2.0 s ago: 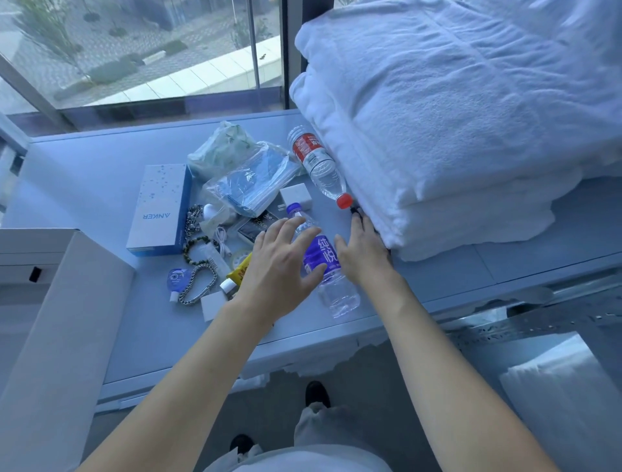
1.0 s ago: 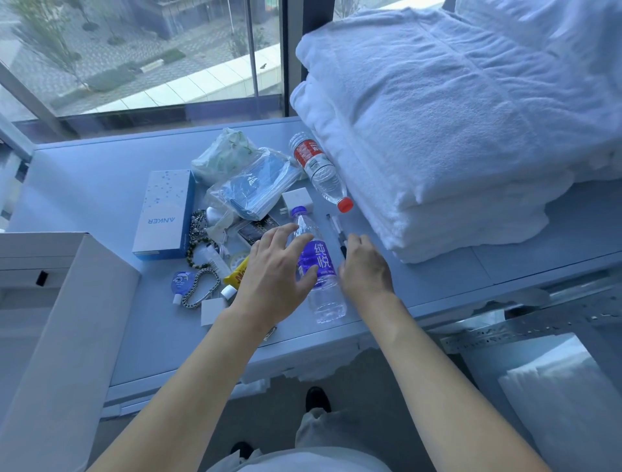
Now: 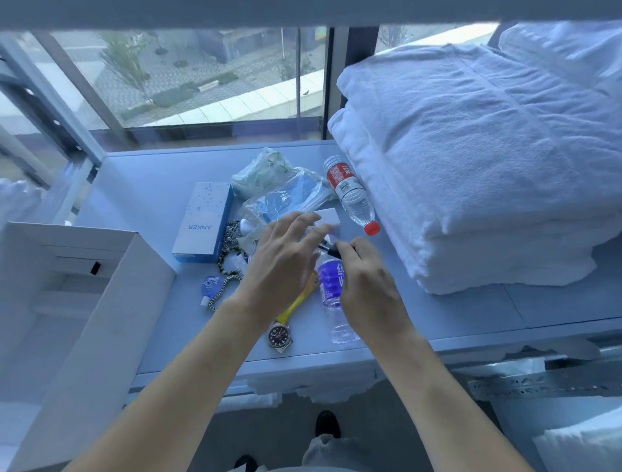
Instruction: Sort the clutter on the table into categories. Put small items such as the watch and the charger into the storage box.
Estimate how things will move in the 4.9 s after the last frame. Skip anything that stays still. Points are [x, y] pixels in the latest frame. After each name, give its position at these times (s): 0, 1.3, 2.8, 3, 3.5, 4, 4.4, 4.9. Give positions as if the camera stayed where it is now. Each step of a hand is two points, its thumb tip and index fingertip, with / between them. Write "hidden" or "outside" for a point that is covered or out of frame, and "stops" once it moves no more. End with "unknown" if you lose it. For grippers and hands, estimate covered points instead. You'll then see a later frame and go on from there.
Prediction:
black and clear pen: [328, 249] [74, 265] [103, 286] stops
left hand: [313, 252]/[326, 224] [4, 279]/[28, 260] [60, 285]/[68, 276] [55, 289]/[52, 275] [28, 294]/[25, 259] [105, 280]/[99, 240] [184, 288]/[179, 258] [240, 319]/[230, 290]
right hand: [355, 271]/[339, 241] [95, 267]/[76, 265] [107, 278]/[88, 285] [94, 282]/[88, 276] [63, 295]/[67, 271] [178, 287]/[174, 259] [272, 285]/[267, 260] [266, 316]/[257, 297]

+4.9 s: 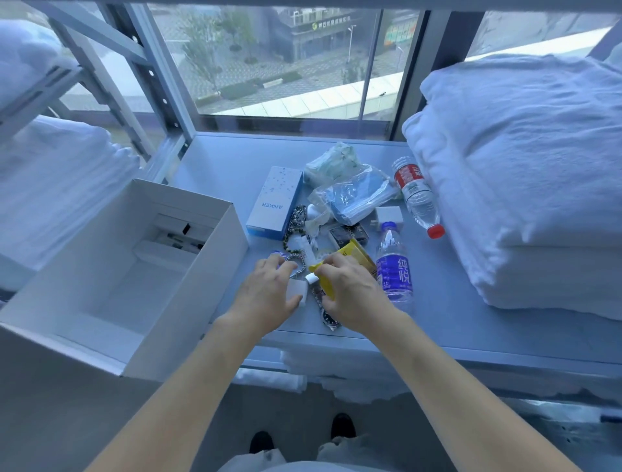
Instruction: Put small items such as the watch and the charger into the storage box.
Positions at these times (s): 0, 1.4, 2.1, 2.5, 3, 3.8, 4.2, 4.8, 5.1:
silver wristwatch: [330, 319] [305, 256] [220, 192] [128, 202] [152, 265] [166, 277] stops
small white cube charger: [297, 290] [251, 257] [128, 234] [119, 265] [117, 285] [131, 286] [166, 283] [173, 289] [176, 293]
left hand: [301, 293]/[295, 265] [262, 265]/[251, 244] [144, 247]/[130, 221] [128, 273]/[128, 250] [119, 292]/[120, 280] [134, 294]/[143, 271] [173, 293]/[183, 268] [184, 284]/[196, 257] [177, 262]/[181, 230]
right hand: [327, 294]/[319, 276] [296, 262]/[295, 252] [204, 204]/[199, 185] [113, 216]/[108, 199] [144, 277]/[141, 265] [167, 263]/[161, 257] [189, 247]/[172, 250] [215, 267]/[195, 254] [225, 262]/[205, 248]

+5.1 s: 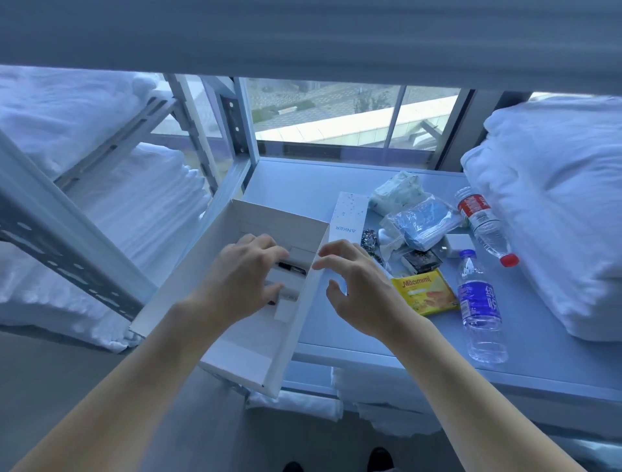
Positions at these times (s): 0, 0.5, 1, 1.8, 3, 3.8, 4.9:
small round blue pouch with white cap: [353, 284] [353, 284] [355, 283] [360, 283] hidden [359, 306] [286, 234]
left hand: [286, 280]/[288, 250] [370, 267]/[375, 242] [392, 290]/[390, 272] [371, 305]/[364, 303] [368, 305]/[358, 298] [345, 316]/[356, 292] [287, 245]/[297, 223]
right hand: [335, 283]/[316, 268] [412, 284]/[394, 272] [447, 301]/[430, 287] [394, 279]/[388, 267] [398, 289]/[390, 277] [367, 281]/[351, 273] [308, 229]/[305, 223]

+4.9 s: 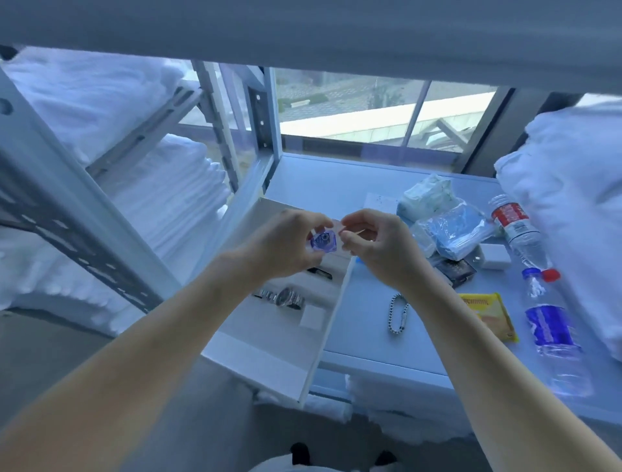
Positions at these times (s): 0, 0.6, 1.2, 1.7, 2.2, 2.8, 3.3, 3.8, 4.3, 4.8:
small round blue pouch with white cap: [325, 240] [333, 272] [333, 277] stops
dark beaded bracelet: [398, 272] [398, 272] [398, 272] [398, 272] [398, 272] [398, 272] [397, 278] [402, 282] [393, 285] [398, 276]
silver chain necklace: [398, 247] [398, 247] [398, 247] [398, 247] [398, 247] [398, 247] [398, 247] [395, 251] [385, 255] [392, 265]
left hand: [322, 250]/[332, 227] [327, 276]/[333, 269] [309, 268]/[336, 281] [299, 246]/[318, 239] [364, 240]/[376, 226] [411, 281]/[409, 265] [400, 287]/[392, 287] [400, 278]/[393, 277] [389, 284]/[394, 272] [392, 272]/[399, 264]
right hand: [345, 235]/[342, 228] [371, 254]/[359, 243] [379, 261]/[366, 251] [384, 262]/[372, 250] [432, 273]/[422, 260] [480, 293]/[472, 283] [467, 300]/[457, 292] [416, 260]/[409, 249] [398, 255]/[387, 245] [413, 262]/[402, 262]

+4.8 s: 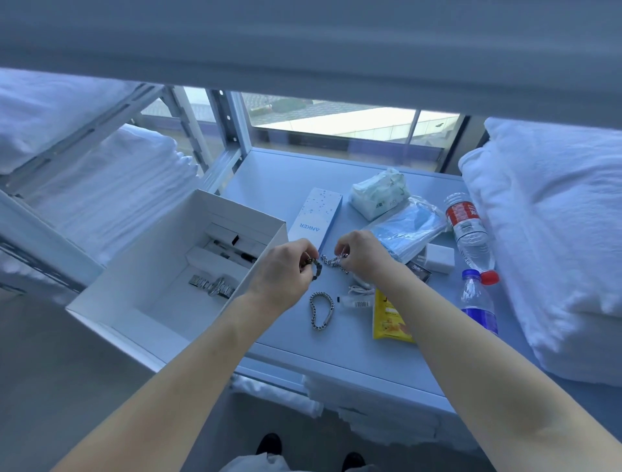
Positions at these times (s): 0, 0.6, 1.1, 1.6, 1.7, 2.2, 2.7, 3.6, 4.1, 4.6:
dark beaded bracelet: [314, 269] [308, 233] [226, 220] [170, 258] [168, 265] [178, 286] [172, 306] stops
silver chain necklace: [333, 260] [342, 220] [262, 189] [184, 202] [186, 219] [198, 282] [201, 295] stops
left hand: [306, 264]/[315, 257] [297, 227]/[307, 219] [212, 212]/[220, 203] [147, 251]/[158, 250] [146, 257]/[156, 257] [153, 261]/[171, 265] [156, 259]/[173, 260] [254, 252]/[266, 240] [321, 290]/[331, 277] [332, 331]/[336, 297]
right hand: [350, 258]/[340, 257] [345, 217]/[337, 210] [263, 180]/[252, 170] [166, 200]/[150, 190] [167, 214]/[151, 208] [194, 271]/[178, 271] [201, 266]/[186, 264] [306, 267]/[298, 255] [363, 311]/[357, 299] [371, 318]/[370, 292]

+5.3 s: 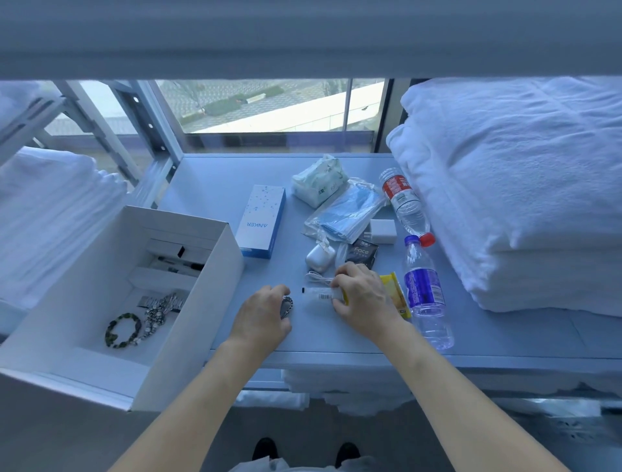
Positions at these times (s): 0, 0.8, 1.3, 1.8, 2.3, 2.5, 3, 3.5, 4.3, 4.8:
silver chain bracelet: [286, 307] [193, 262] [163, 318] [159, 346] stops
small white tube with barcode: [322, 294] [246, 235] [177, 273] [171, 290] [164, 311] [178, 315] [179, 329] [178, 351] [176, 349] hidden
left hand: [282, 313]/[286, 291] [174, 277]/[188, 247] [127, 323]/[155, 311] [113, 322]/[137, 309] [120, 324]/[138, 313] [135, 319]/[154, 310] [157, 318]/[193, 319] [150, 328]/[194, 327] [135, 336]/[190, 322] [180, 281]/[204, 250]
right hand: [337, 300]/[336, 292] [258, 243]/[257, 232] [177, 274]/[177, 269] [168, 285]/[167, 278] [138, 305]/[159, 293] [180, 277]/[178, 284] [184, 282]/[186, 290] [186, 283]/[184, 290] [184, 284]/[184, 291] [241, 286]/[238, 271]

